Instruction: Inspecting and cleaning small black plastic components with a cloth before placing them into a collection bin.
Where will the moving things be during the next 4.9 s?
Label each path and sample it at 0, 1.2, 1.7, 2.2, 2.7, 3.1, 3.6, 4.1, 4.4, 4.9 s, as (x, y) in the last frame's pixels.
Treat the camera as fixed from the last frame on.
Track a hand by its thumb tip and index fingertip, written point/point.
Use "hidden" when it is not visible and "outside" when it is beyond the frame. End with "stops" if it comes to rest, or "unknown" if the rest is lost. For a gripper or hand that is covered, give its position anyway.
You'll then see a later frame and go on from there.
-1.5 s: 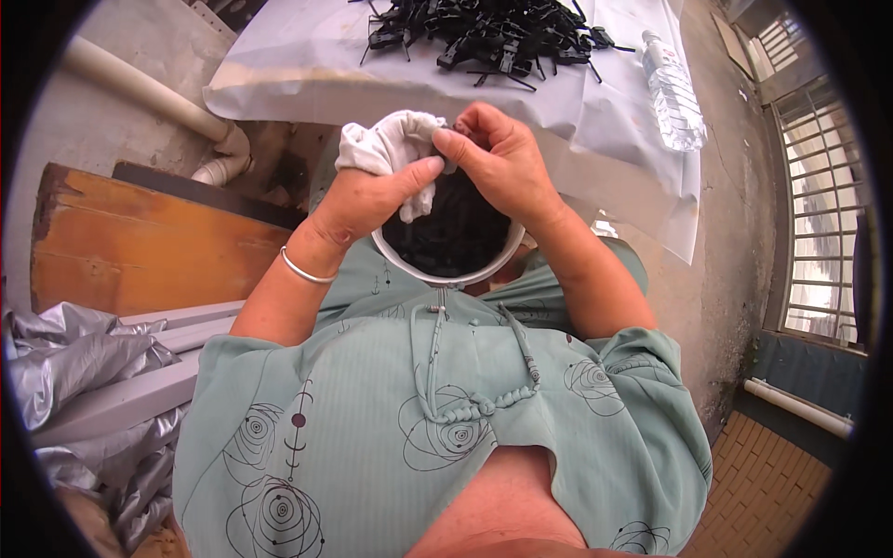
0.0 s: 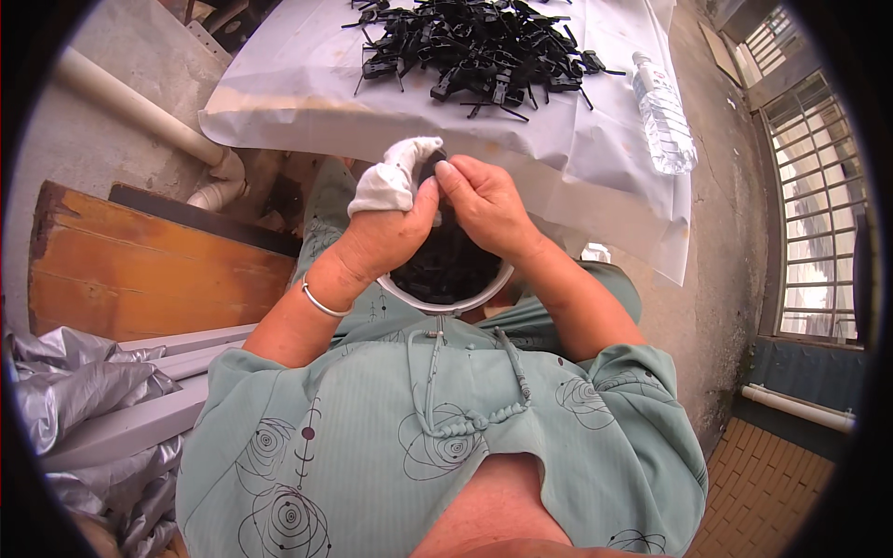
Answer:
white cloth: (391, 179) (393, 188) (393, 203) (387, 225) (387, 222) (388, 215) (384, 225) (395, 192) (401, 230) (431, 200)
small black plastic component: (431, 166) (425, 183) (417, 198) (410, 221) (412, 219) (410, 207) (407, 220) hidden hidden hidden
left hand: (430, 180)/(430, 149) (429, 193)/(438, 174) (421, 207)/(424, 193) (413, 229)/(422, 221) (414, 230)/(424, 217) (416, 217)/(421, 202) (412, 229)/(420, 219) (430, 214)/(437, 182) (428, 251)/(426, 201) (457, 222)/(448, 212)
right hand: (438, 171)/(437, 184) (435, 187)/(441, 199) (418, 203)/(420, 213) (416, 225)/(424, 243) (418, 221)/(427, 241) (417, 213)/(418, 221) (418, 221)/(431, 241) (462, 277)/(470, 273) (461, 277)/(460, 279) (463, 271)/(467, 265)

